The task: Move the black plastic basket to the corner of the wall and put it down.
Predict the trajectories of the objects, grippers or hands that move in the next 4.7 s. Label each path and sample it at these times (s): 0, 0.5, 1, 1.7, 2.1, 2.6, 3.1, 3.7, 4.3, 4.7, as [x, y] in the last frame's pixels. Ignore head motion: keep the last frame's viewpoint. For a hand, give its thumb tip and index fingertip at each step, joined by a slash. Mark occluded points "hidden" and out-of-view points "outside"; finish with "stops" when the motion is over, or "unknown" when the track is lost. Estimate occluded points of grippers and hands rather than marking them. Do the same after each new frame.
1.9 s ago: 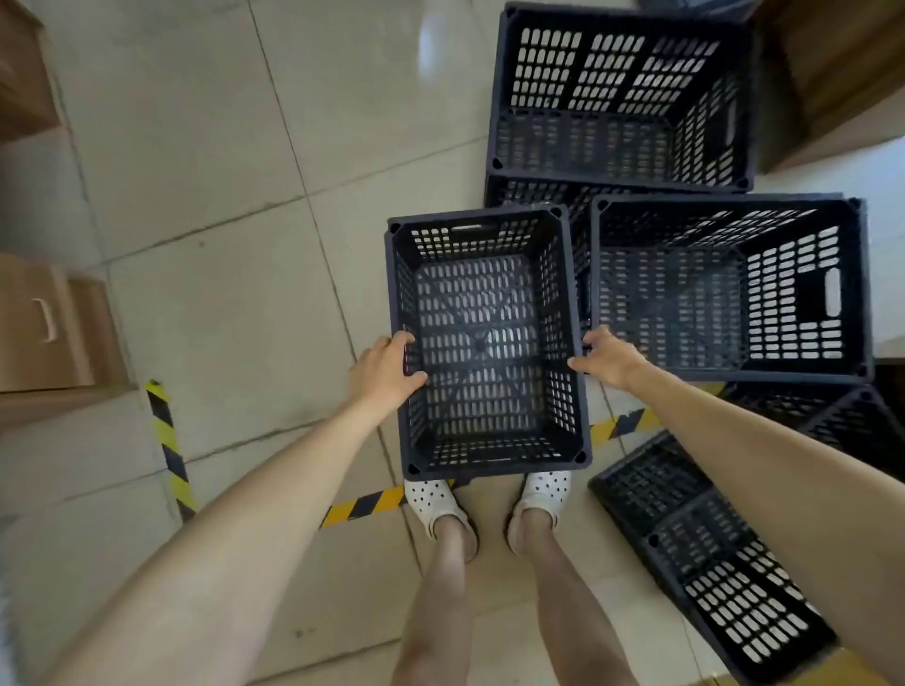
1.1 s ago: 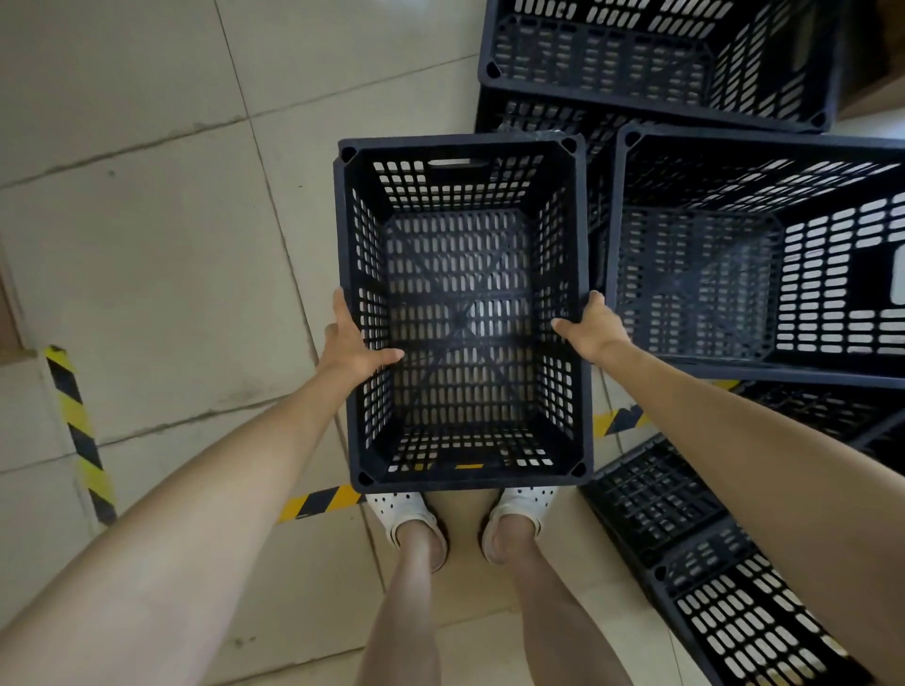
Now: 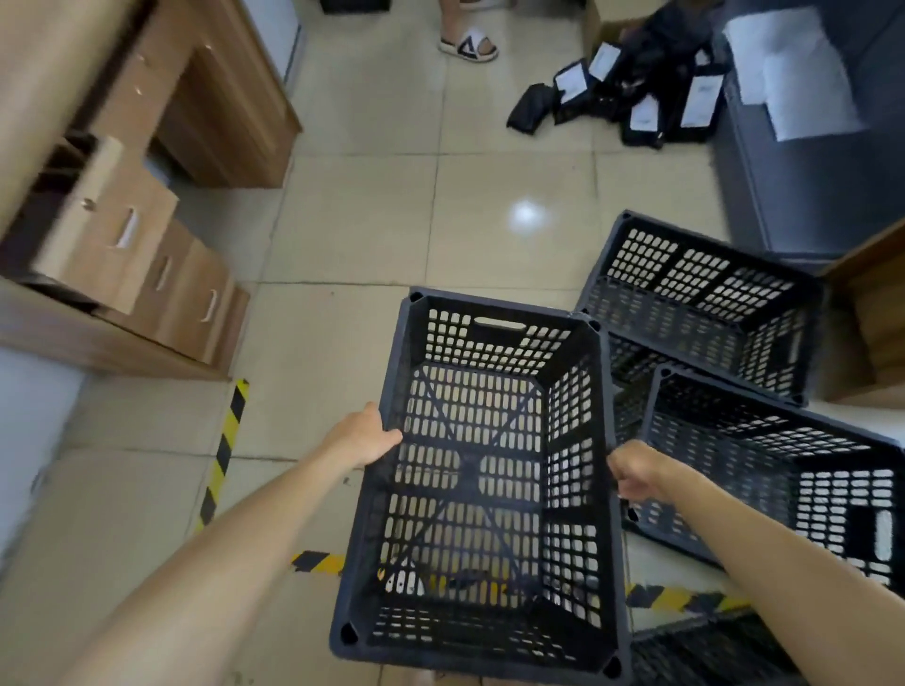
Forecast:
black plastic basket: [484, 478] [382, 517] [161, 615] outside outside outside outside outside outside outside
left hand: [398, 429]/[377, 412] [295, 496]/[278, 485] [85, 637]/[82, 631] outside outside outside outside outside outside outside
right hand: [619, 475]/[611, 474] [508, 486]/[508, 483] [300, 523]/[298, 528] [61, 621]/[44, 638] [23, 594]/[45, 591] outside/[4, 488] outside outside outside/[8, 474] outside

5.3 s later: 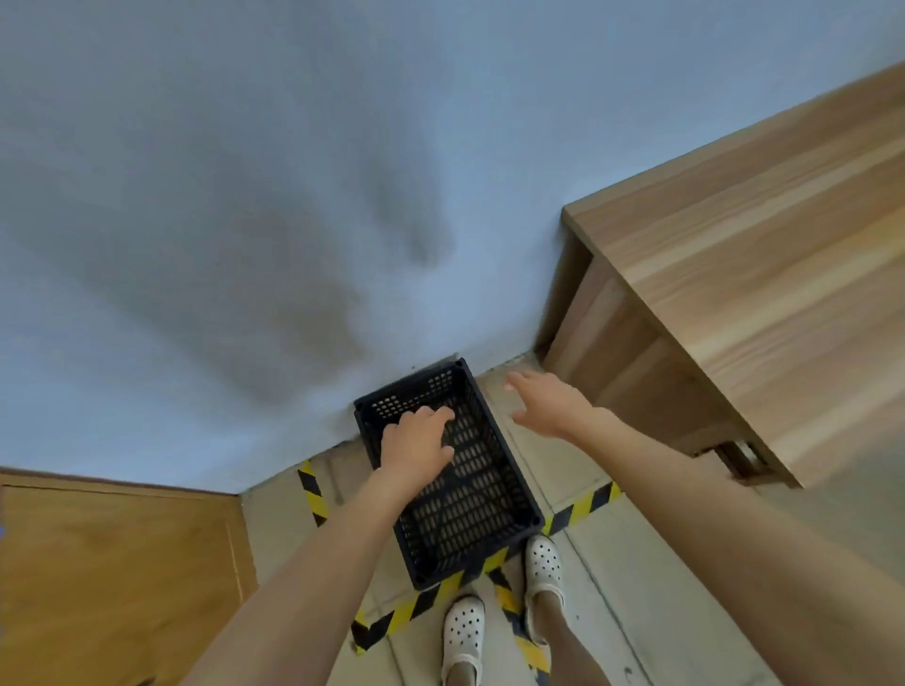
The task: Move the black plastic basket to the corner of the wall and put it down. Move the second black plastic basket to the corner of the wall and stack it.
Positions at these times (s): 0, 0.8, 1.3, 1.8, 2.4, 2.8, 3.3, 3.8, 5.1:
left hand: [451, 443]/[451, 411] [645, 608]/[677, 581] outside outside outside outside unknown
right hand: [512, 410]/[505, 380] outside outside unknown

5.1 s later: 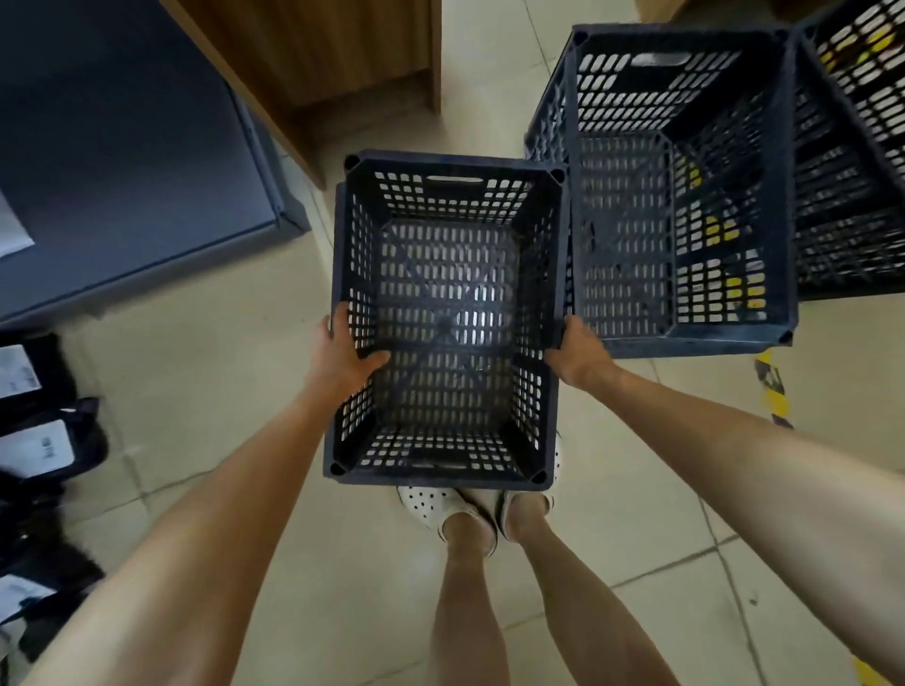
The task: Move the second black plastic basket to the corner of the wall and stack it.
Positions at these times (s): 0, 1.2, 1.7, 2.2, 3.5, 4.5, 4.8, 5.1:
black plastic basket: [447, 320] [405, 422] [518, 486] outside outside outside outside outside
left hand: [386, 355]/[343, 305] [154, 426]/[120, 433] outside unknown
right hand: [545, 353]/[561, 330] [631, 367]/[631, 398] outside unknown

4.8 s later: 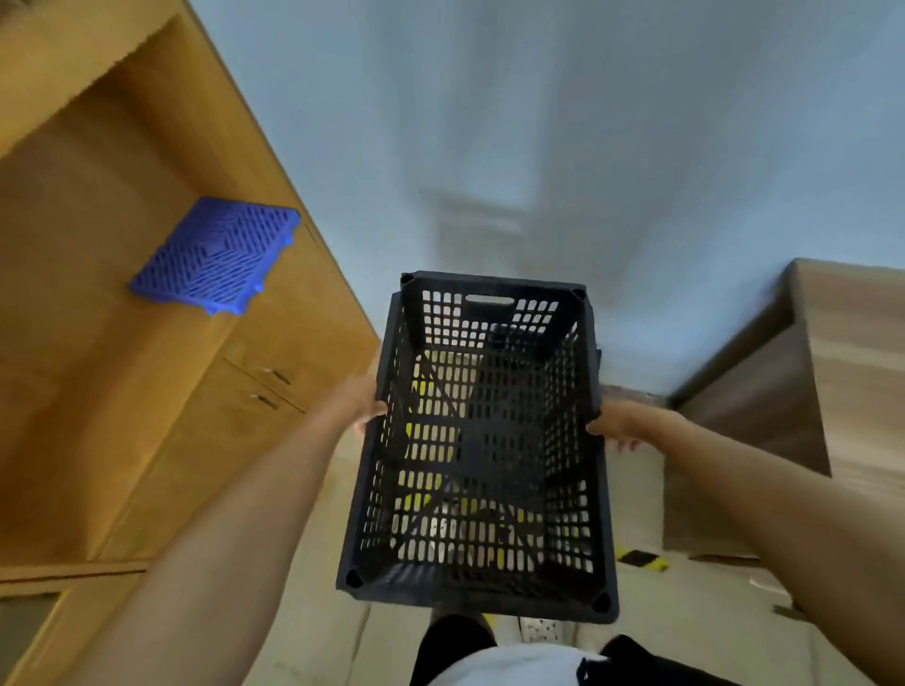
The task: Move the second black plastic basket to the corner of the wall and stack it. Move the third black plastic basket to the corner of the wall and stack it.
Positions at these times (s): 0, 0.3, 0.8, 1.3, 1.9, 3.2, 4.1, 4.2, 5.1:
black plastic basket: [484, 446] [509, 381] [530, 364] [537, 361] [518, 362] [544, 365] [531, 367] [531, 367] hidden
left hand: [382, 410]/[375, 413] [435, 336]/[427, 336] [459, 337]/[454, 331] [468, 350]/[460, 347] [451, 350]/[443, 345] [472, 353]/[469, 343] [330, 323]/[333, 294] [304, 354]/[302, 327] outside
right hand: [589, 426]/[597, 430] [618, 406]/[621, 412] [608, 402]/[623, 408] [605, 385]/[619, 381] [586, 386]/[595, 382] [610, 386]/[631, 376] [430, 268]/[432, 266] [416, 286]/[415, 285] outside

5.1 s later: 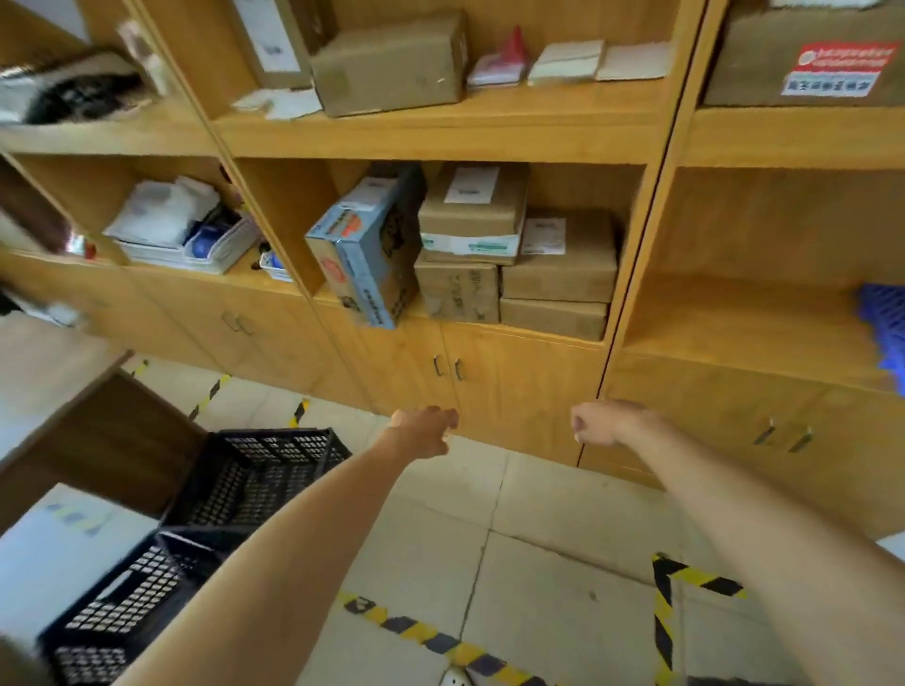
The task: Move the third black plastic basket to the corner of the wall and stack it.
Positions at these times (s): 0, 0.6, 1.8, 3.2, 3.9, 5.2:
black plastic basket: [254, 481] [254, 481] [254, 481] [246, 477] [242, 447] [118, 509]
left hand: [444, 446]/[453, 425] [224, 471]/[238, 454] [117, 448]/[118, 443] [237, 507]/[226, 520] [180, 478]/[199, 496] outside/[49, 613]
right hand: [577, 438]/[579, 435] [321, 391]/[327, 389] [182, 358]/[190, 361] [271, 438]/[287, 435] [254, 401]/[279, 407] [103, 457]/[136, 449]

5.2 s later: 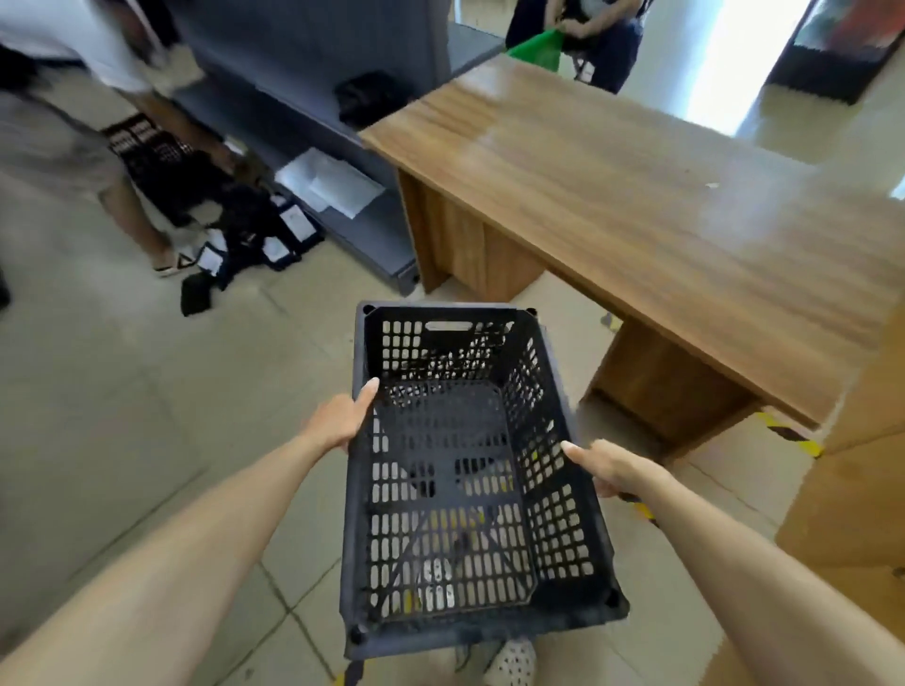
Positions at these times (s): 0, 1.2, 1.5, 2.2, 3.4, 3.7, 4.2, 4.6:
black plastic basket: [467, 474] [118, 524] [55, 624] outside outside outside outside outside
left hand: [379, 379]/[355, 437] outside outside outside unknown
right hand: [561, 439]/[579, 464] [185, 408]/[184, 412] [74, 471]/[103, 467] outside outside outside outside outside

